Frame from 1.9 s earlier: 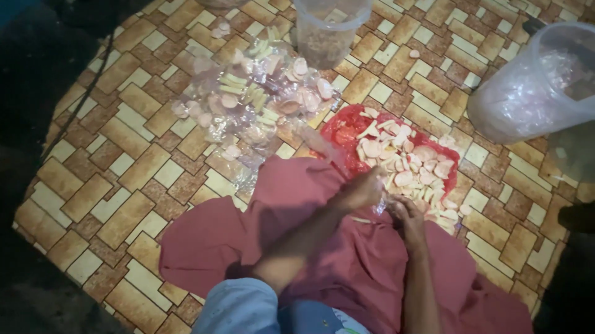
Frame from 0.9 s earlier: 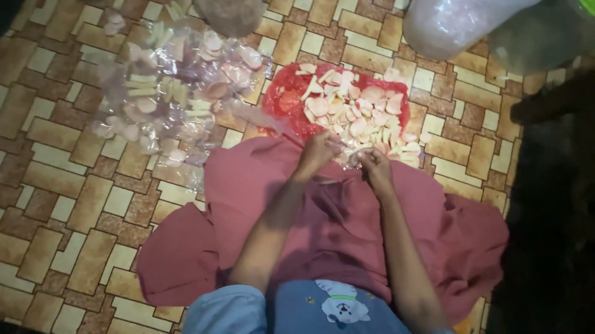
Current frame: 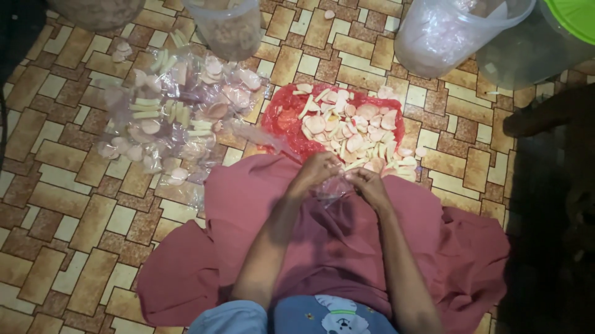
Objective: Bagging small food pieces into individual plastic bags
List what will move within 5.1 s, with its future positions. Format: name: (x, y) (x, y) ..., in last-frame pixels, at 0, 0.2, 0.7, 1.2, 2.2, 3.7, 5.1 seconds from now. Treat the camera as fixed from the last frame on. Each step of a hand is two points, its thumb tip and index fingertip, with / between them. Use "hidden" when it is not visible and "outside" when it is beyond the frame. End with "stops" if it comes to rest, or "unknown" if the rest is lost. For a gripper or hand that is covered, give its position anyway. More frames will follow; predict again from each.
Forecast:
small clear plastic bag: (335, 184) (335, 184) (338, 169) (342, 183) (345, 178) (346, 171) (346, 169)
left hand: (338, 167)/(340, 161) (340, 169)/(340, 158) (321, 151)/(322, 138) (353, 174)/(349, 170) (347, 167)/(340, 169) (340, 166)/(341, 158) (336, 160)/(340, 152)
right hand: (345, 175)/(344, 171) (346, 176)/(346, 171) (356, 170)/(356, 166) (350, 174)/(347, 174) (350, 174)/(344, 171) (359, 169)/(359, 161) (368, 164)/(373, 163)

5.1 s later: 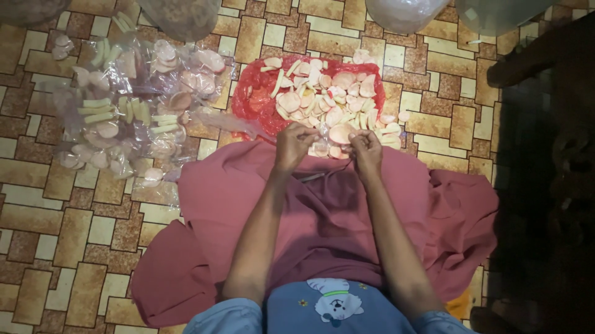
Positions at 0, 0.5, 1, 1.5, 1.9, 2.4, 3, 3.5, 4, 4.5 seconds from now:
small clear plastic bag: (327, 145) (331, 144) (330, 146) (328, 147) (326, 150) (322, 161) (319, 159) (325, 163) stops
round pink cracker: (340, 135) (338, 135) (333, 137) (330, 139) (327, 142) (325, 152) (323, 144) (323, 152) (322, 158) (320, 159)
left hand: (315, 137)/(318, 128) (322, 142)/(321, 130) (320, 144)/(320, 130) (323, 147)/(319, 124) (324, 151)/(321, 127) (325, 150)/(324, 131) (319, 132)/(318, 126) (318, 141)/(321, 136) (321, 145)/(324, 140) (319, 146)/(323, 141)
right hand: (350, 136)/(355, 134) (348, 136)/(351, 135) (343, 138)/(348, 135) (340, 140)/(344, 137) (337, 143)/(340, 138) (337, 146)/(335, 142) (330, 149)/(331, 146) (335, 145)/(335, 147) stops

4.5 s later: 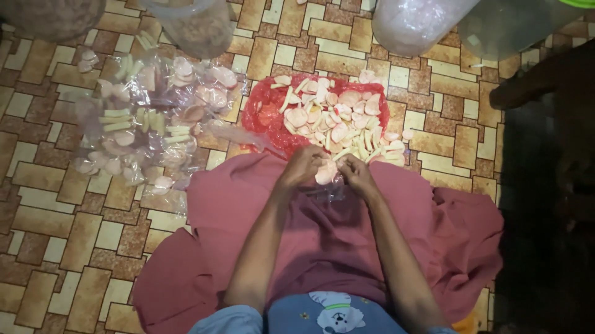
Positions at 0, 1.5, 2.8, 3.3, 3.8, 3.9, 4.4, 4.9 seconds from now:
round pink cracker: (325, 173) (329, 177) (336, 178) (337, 180) (338, 180) (339, 180) (336, 179) (333, 180)
left hand: (324, 161)/(329, 156) (328, 164)/(332, 161) (332, 172)/(334, 165) (334, 173)/(335, 168) (335, 172)/(334, 169) (336, 172)/(337, 167) (333, 165)/(334, 163) (328, 163)/(331, 162)

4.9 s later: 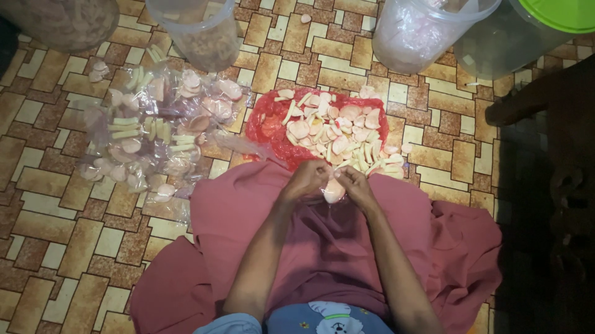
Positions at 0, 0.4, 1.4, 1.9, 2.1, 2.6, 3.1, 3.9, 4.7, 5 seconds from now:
small clear plastic bag: (333, 190) (332, 190) (333, 191) (332, 185) (331, 186) (330, 186) (329, 189) (328, 190) (331, 178) (228, 108)
round pink cracker: (333, 191) (332, 191) (333, 192) (333, 183) (332, 184) (331, 184) (330, 188) (328, 189) (331, 175) (227, 106)
left hand: (329, 175)/(331, 173) (330, 171)/(332, 166) (330, 177)/(329, 180) (325, 168)/(328, 169) (323, 169)/(324, 171) (329, 171)/(329, 168) (330, 174)/(331, 172) (331, 175)/(328, 174) (322, 163)/(320, 163) (217, 136)/(211, 127)

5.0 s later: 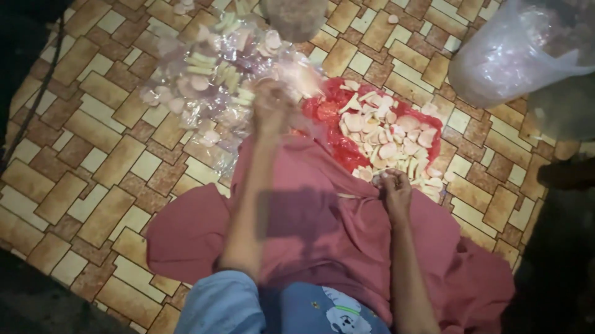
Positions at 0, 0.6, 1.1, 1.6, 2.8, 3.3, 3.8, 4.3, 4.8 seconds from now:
stack of empty clear plastic bags: (302, 125) (302, 125) (302, 125) (302, 125) (302, 125) (302, 125) (303, 120) (332, 102) (368, 139)
left hand: (290, 100)/(288, 90) (327, 135)/(331, 127) (316, 165)/(312, 158) (302, 154)/(295, 153) (310, 158)/(306, 154) (313, 179)/(310, 161) (326, 128)/(326, 122) (320, 107)/(317, 107) (351, 141)/(351, 138)

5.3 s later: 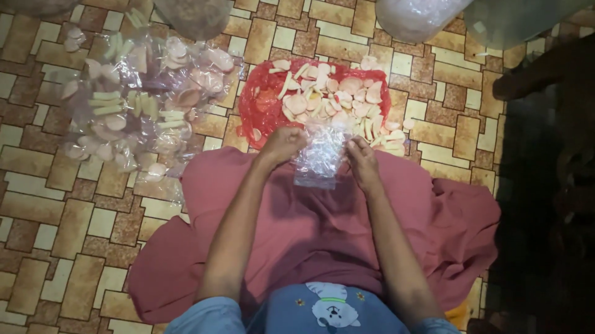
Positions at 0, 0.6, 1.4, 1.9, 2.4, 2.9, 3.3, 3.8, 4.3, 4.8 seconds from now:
stack of empty clear plastic bags: (319, 156) (278, 114) (257, 107) stops
small clear plastic bag: hidden (348, 137) (328, 166) (328, 155) (330, 151) (329, 151) (332, 147) stops
left hand: (307, 141)/(307, 141) (257, 113)/(258, 110) (331, 157)/(335, 143) (321, 143)/(320, 124) (313, 138)/(314, 123) (314, 142)/(314, 127) (314, 137)/(315, 130) (310, 136)/(313, 128) (315, 136)/(316, 134) (315, 138)/(314, 134)
right hand: (349, 143)/(348, 141) (362, 141)/(362, 143) (341, 153)/(340, 152) (337, 153)/(339, 147) (340, 149)/(343, 144) (343, 147)/(346, 143) (348, 145)/(350, 141) stops

